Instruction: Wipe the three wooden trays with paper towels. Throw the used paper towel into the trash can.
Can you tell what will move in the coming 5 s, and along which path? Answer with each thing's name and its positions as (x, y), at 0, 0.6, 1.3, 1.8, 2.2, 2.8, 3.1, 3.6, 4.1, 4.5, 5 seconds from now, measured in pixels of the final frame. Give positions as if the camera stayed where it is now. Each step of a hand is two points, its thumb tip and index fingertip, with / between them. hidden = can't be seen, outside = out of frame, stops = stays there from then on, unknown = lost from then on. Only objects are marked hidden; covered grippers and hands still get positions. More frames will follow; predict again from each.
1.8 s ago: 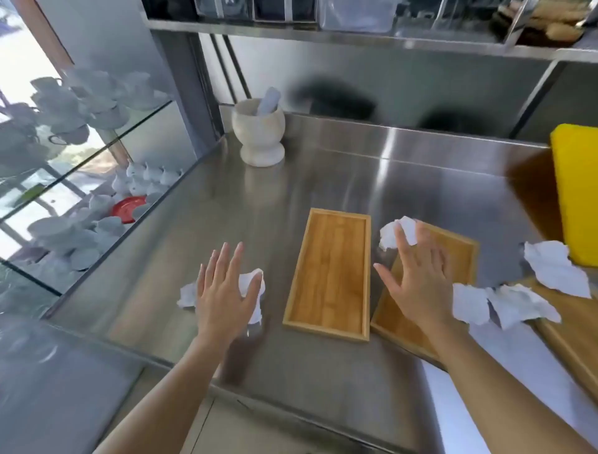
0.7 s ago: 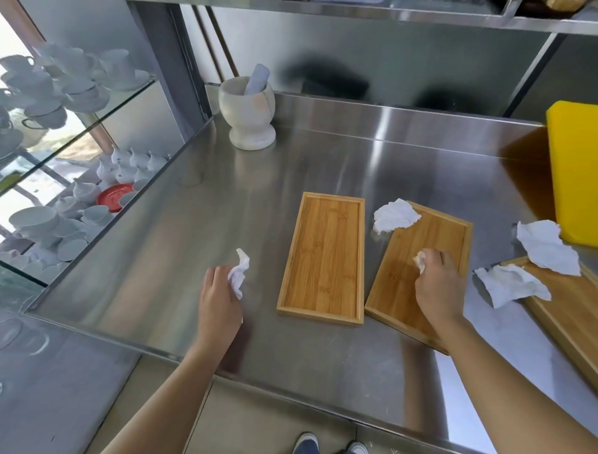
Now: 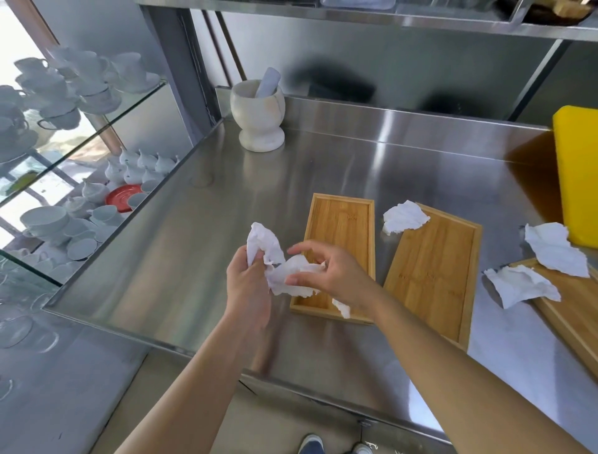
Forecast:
crumpled white paper towels: (278, 262) (349, 235) hidden hidden hidden hidden hidden hidden hidden hidden hidden
white paper towel: (341, 307) (442, 264) hidden hidden hidden hidden hidden hidden hidden hidden hidden
white paper towel: (405, 217) (405, 217) (416, 213) (421, 205) (463, 213) (503, 234) (523, 283) outside outside outside outside
white paper towel: (556, 249) (556, 249) (556, 249) (552, 250) (535, 251) outside outside outside outside outside outside
left hand: (268, 261)/(270, 257) (341, 241)/(352, 232) (414, 220)/(394, 214) (414, 207)/(411, 216) (454, 213)/(452, 227) (494, 235)/(490, 243) (512, 283)/(504, 294) outside outside outside outside
right hand: (283, 278)/(281, 256) (419, 242)/(430, 250) (519, 277)/(521, 268) (571, 248)/(576, 251) (553, 243)/(568, 241) outside outside outside outside outside outside

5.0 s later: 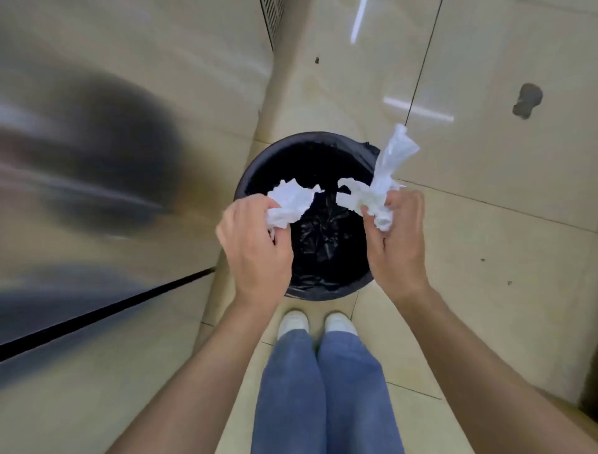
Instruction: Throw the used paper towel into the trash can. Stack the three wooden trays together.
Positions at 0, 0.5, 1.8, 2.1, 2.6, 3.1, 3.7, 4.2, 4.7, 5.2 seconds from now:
white paper towel: (291, 202) (312, 238) hidden hidden hidden hidden hidden hidden hidden hidden
white paper towel: (381, 183) (332, 214) hidden hidden hidden hidden hidden hidden hidden hidden
left hand: (271, 221)/(276, 206) (303, 226)/(296, 210) unknown
right hand: (366, 208)/(376, 197) (315, 244)/(324, 220) unknown

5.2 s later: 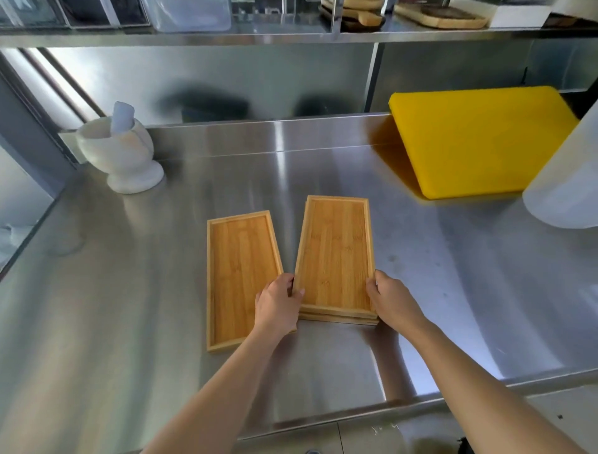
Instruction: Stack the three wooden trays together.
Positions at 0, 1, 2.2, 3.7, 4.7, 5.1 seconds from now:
bamboo tray: (244, 275) (244, 275) (238, 278) (339, 246) stops
bamboo tray: (335, 255) (337, 256) (336, 312) stops
left hand: (299, 285)/(294, 276) (308, 310)/(293, 276) (199, 309)/(188, 316) (296, 259)/(292, 282) (327, 311)/(307, 264) (310, 265)/(290, 244)
right hand: (368, 276)/(369, 291) (350, 320)/(371, 268) (265, 338)/(264, 338) (376, 293)/(377, 300) (354, 313)/(350, 287) (367, 285)/(380, 254)

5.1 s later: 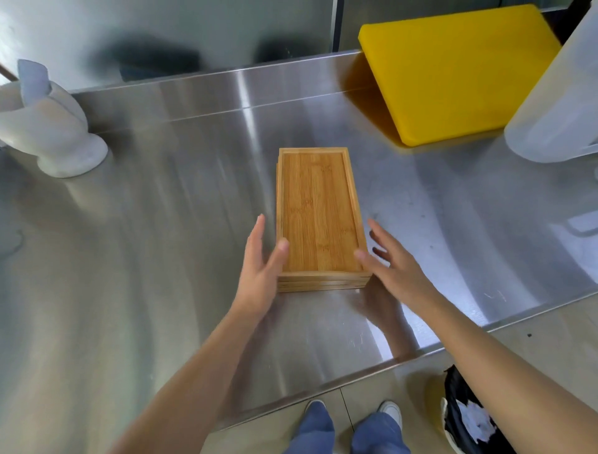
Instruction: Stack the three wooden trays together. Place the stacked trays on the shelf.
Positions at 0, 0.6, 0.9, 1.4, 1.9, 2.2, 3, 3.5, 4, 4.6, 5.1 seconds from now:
bamboo tray: (320, 211) (320, 213) (317, 213) (316, 210) (315, 207) (314, 207) (313, 204) (298, 162) outside outside outside
bamboo tray: (320, 287) hidden hidden hidden hidden hidden (320, 288) (306, 244) (253, 48) outside outside
bamboo tray: (321, 282) hidden hidden hidden hidden hidden (320, 282) (306, 237) (251, 37) outside outside
left hand: (287, 235)/(263, 215) (277, 166)/(303, 184) (274, 166)/(301, 180) (280, 182)/(285, 191) (278, 221)/(283, 229) (280, 222)/(283, 223) (279, 233)/(293, 228) (265, 186)/(277, 184) outside outside outside
right hand: (352, 250)/(362, 214) (333, 157)/(339, 162) (330, 160)/(335, 161) (345, 183)/(338, 182) (351, 219)/(339, 223) (347, 221)/(339, 220) (353, 225)/(338, 222) (344, 176)/(329, 179) outside outside outside

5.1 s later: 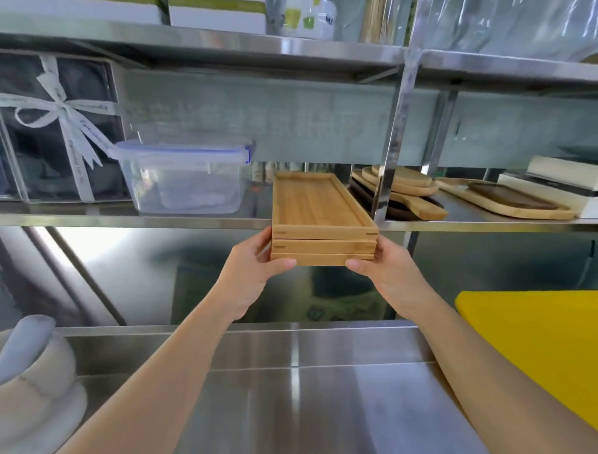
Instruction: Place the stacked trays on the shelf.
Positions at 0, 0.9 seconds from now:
bamboo tray: (317, 204) (310, 183)
bamboo tray: (322, 260) (310, 217)
bamboo tray: (323, 247) (311, 207)
left hand: (294, 260)/(289, 233) (277, 214)/(276, 209)
right hand: (345, 262)/(343, 236) (335, 216)/(338, 213)

